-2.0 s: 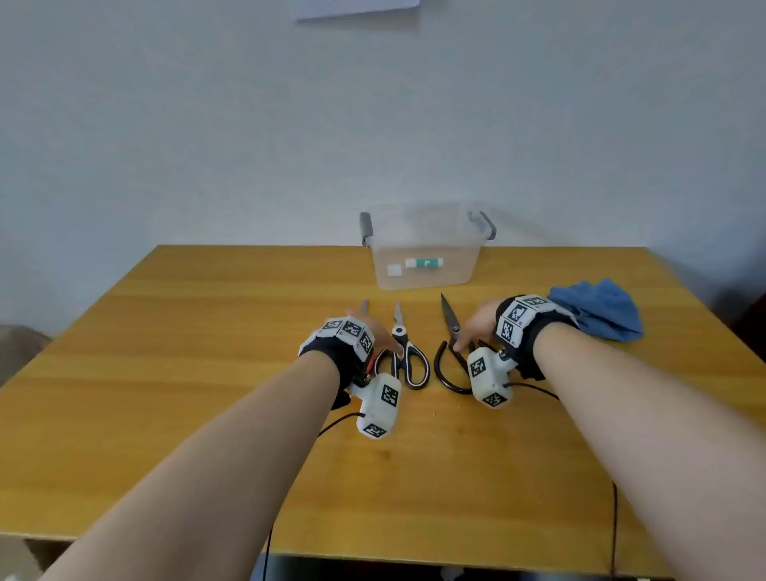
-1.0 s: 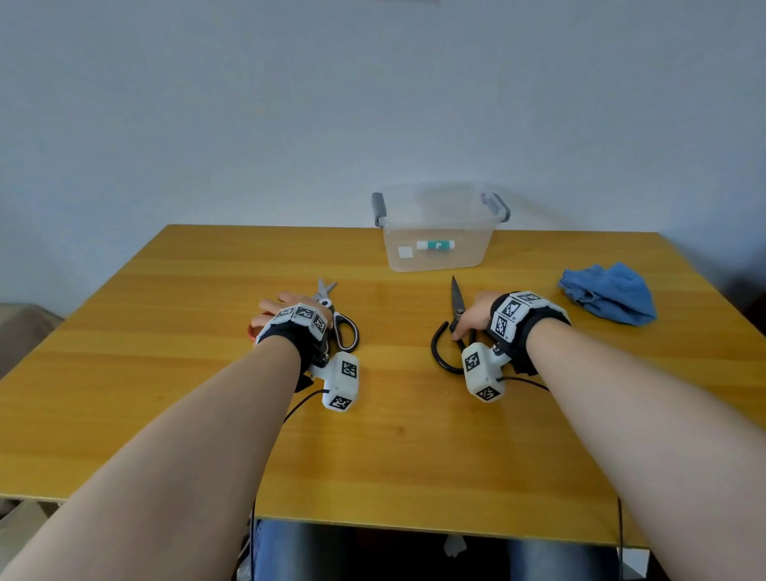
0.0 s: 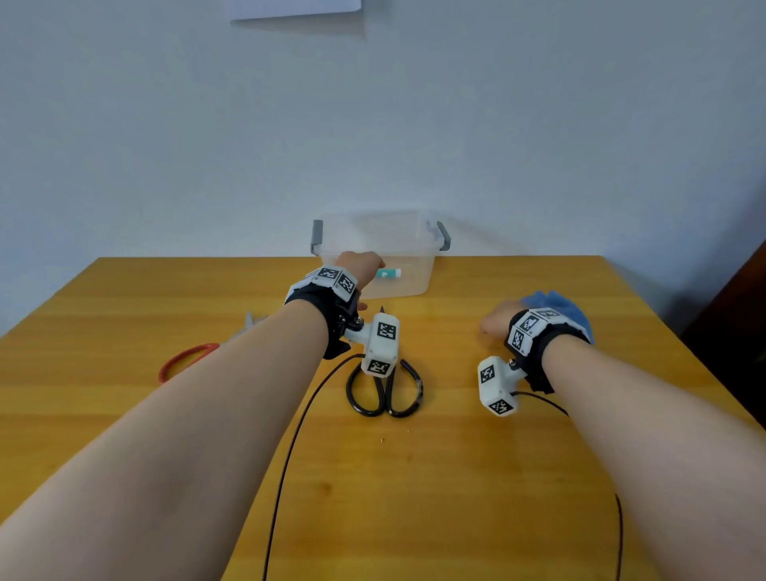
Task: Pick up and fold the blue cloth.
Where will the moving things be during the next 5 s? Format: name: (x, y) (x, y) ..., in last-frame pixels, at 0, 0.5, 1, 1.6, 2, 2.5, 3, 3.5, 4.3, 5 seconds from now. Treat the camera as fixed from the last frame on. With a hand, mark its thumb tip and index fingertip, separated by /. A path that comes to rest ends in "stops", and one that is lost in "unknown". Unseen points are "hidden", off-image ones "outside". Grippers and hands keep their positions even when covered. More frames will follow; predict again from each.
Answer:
blue cloth: (560, 307) (428, 297) (366, 256) (316, 229) (323, 280) (358, 339) (388, 222) (364, 270) (353, 233) (367, 235)
left hand: (378, 267)/(369, 268) (387, 261)/(391, 266) (359, 225)/(358, 228) (306, 139)/(314, 156) (303, 152)/(314, 163) (289, 183)/(297, 203) (320, 207)/(334, 254) (308, 222)/(309, 232) (267, 207)/(266, 208) (349, 170)/(361, 202)
right hand: (484, 327)/(498, 333) (432, 257)/(438, 271) (413, 185)/(397, 174) (362, 249)/(364, 246) (364, 245)/(364, 210) (360, 203)/(374, 219) (420, 122)/(403, 139) (422, 168)/(435, 200) (445, 176)/(444, 191) (371, 184)/(373, 194)

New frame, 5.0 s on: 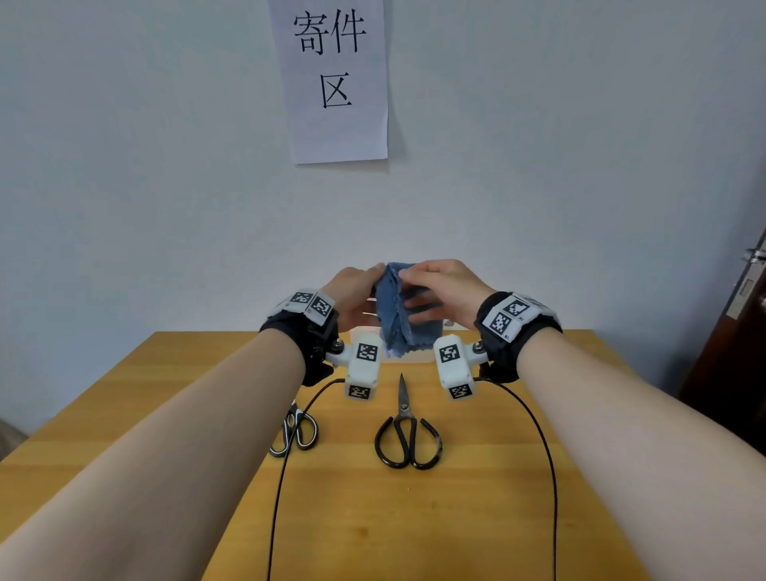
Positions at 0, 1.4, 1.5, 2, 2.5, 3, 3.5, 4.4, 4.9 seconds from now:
blue cloth: (401, 311) (397, 325) (398, 326) (375, 311) (381, 307) (390, 331) (384, 331) (404, 310) (441, 413)
left hand: (385, 266)/(392, 288) (388, 286)/(388, 304) (390, 278)/(390, 300) (369, 280)/(374, 279) (342, 273)/(328, 261) (368, 282)/(361, 264) (398, 317)/(389, 320) (394, 303)/(400, 346) (386, 392)/(371, 397)
right hand: (401, 276)/(402, 283) (392, 275)/(390, 271) (392, 274)/(390, 270) (395, 289)/(410, 300) (399, 295)/(399, 297) (400, 303)/(415, 321) (391, 293)/(395, 289) (408, 279)/(399, 287) (421, 413)/(443, 410)

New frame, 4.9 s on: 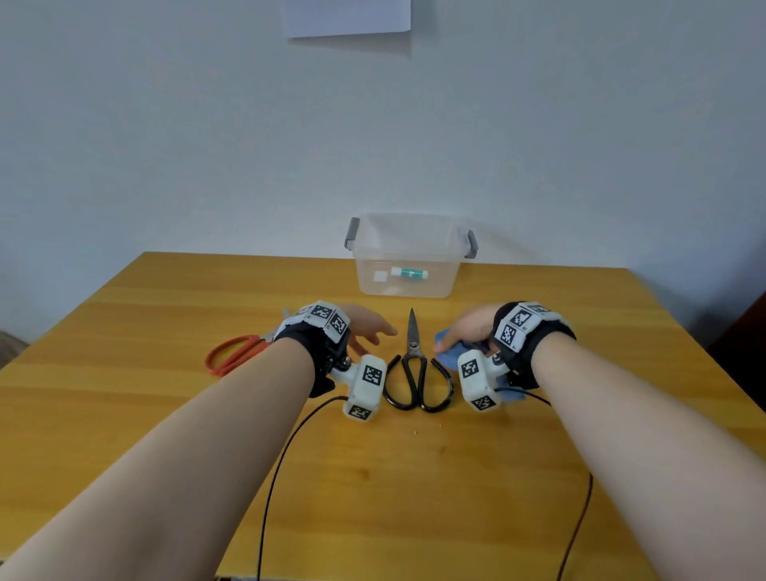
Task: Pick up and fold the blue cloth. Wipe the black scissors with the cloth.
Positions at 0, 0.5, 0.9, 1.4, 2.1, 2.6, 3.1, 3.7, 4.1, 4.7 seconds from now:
blue cloth: (455, 355) (444, 362) (449, 375) (443, 356) (439, 299) (441, 304) (450, 307) (460, 284) (435, 315) (431, 316)
all-black scissors: (415, 361) (413, 371) (420, 376) (405, 321) (392, 238) (399, 240) (403, 249) (404, 312) (407, 324) (413, 322)
left hand: (395, 329)/(377, 333) (394, 364)/(389, 367) (402, 356)/(387, 354) (384, 313)/(395, 315) (316, 226)/(326, 225) (388, 240)/(391, 239) (407, 249)/(402, 257) (407, 306)/(405, 314) (415, 322)/(417, 325) (420, 324)/(422, 327)
right hand: (433, 354)/(457, 351) (420, 354)/(440, 366) (431, 371)/(456, 372) (417, 348)/(433, 359) (410, 286)/(430, 287) (413, 296)/(431, 298) (420, 302)/(431, 307) (453, 279)/(450, 281) (430, 315)/(423, 310) (426, 320)/(423, 306)

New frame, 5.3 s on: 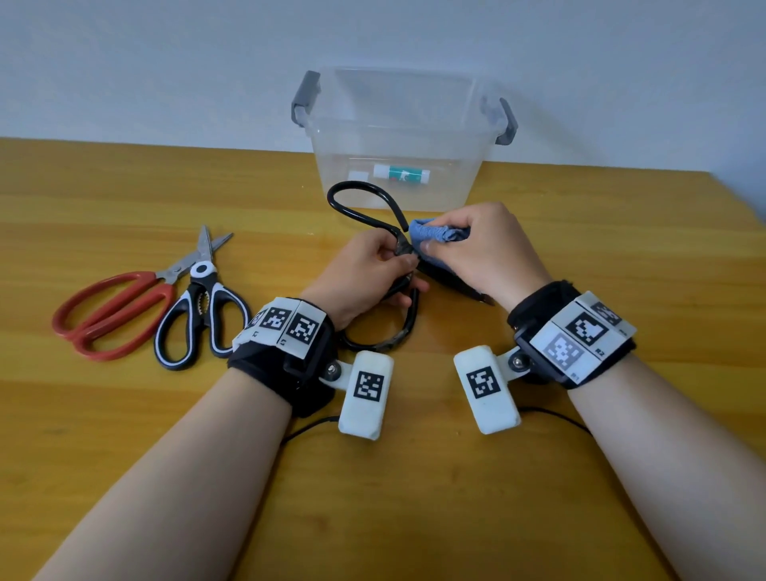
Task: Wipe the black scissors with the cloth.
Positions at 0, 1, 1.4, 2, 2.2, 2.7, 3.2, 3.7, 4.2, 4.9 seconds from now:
blue cloth: (433, 236) (432, 241) (464, 239) (468, 246) (452, 251) (445, 247) (452, 241) (447, 241) (464, 237) (461, 233)
all-black scissors: (403, 250) (411, 253) stops
right hand: (427, 239)/(420, 225) (430, 246)/(419, 240) (449, 237)/(457, 239) (452, 230)/(456, 210) (433, 247)/(433, 234) (427, 244)/(428, 241) (433, 240)/(445, 253) (434, 238)/(430, 232) (447, 235)/(443, 219) (440, 233)/(441, 221)

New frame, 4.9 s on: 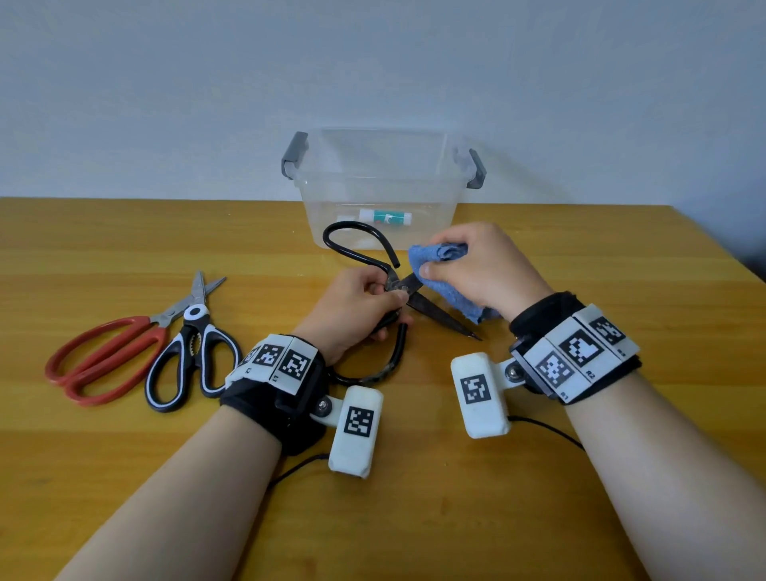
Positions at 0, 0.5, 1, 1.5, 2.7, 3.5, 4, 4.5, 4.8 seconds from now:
blue cloth: (440, 268) (434, 288) (444, 280) (454, 273) (434, 230) (460, 269) (439, 279) (432, 288) (447, 277)
right hand: (422, 269)/(422, 258) (410, 283)/(413, 281) (428, 274)/(448, 279) (440, 265)/(465, 278) (436, 226)/(415, 221) (446, 263)/(438, 247) (420, 270)/(419, 260) (414, 278)/(405, 267) (430, 262)/(422, 253)

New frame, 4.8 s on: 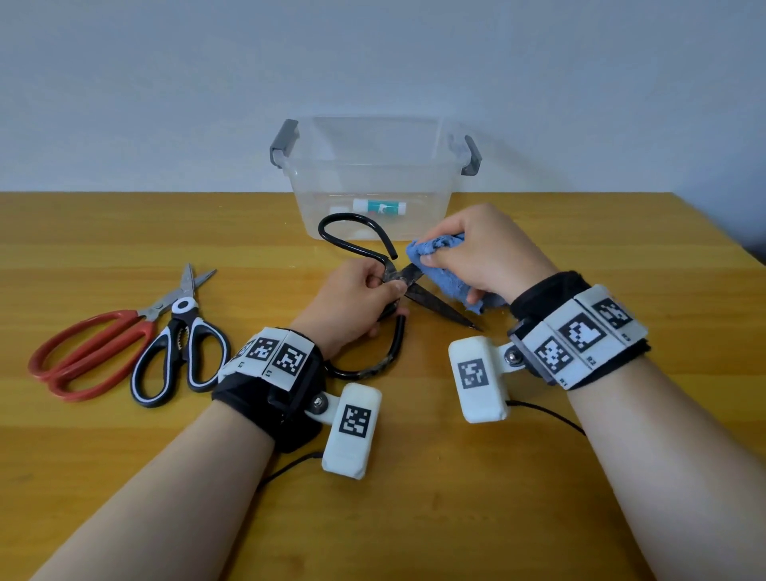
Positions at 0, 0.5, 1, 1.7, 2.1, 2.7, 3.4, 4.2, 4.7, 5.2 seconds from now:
blue cloth: (440, 266) (450, 260) (437, 284) (437, 248) (419, 264) (428, 263) (429, 266) (433, 255) (441, 243) (440, 246)
right hand: (423, 250)/(415, 241) (441, 244)/(436, 244) (421, 263)/(421, 261) (423, 237)/(406, 222) (401, 266)/(393, 246) (412, 264)/(410, 246) (418, 254)/(408, 250) (422, 242)/(407, 243) (429, 230)/(419, 231) (425, 223)/(419, 226)

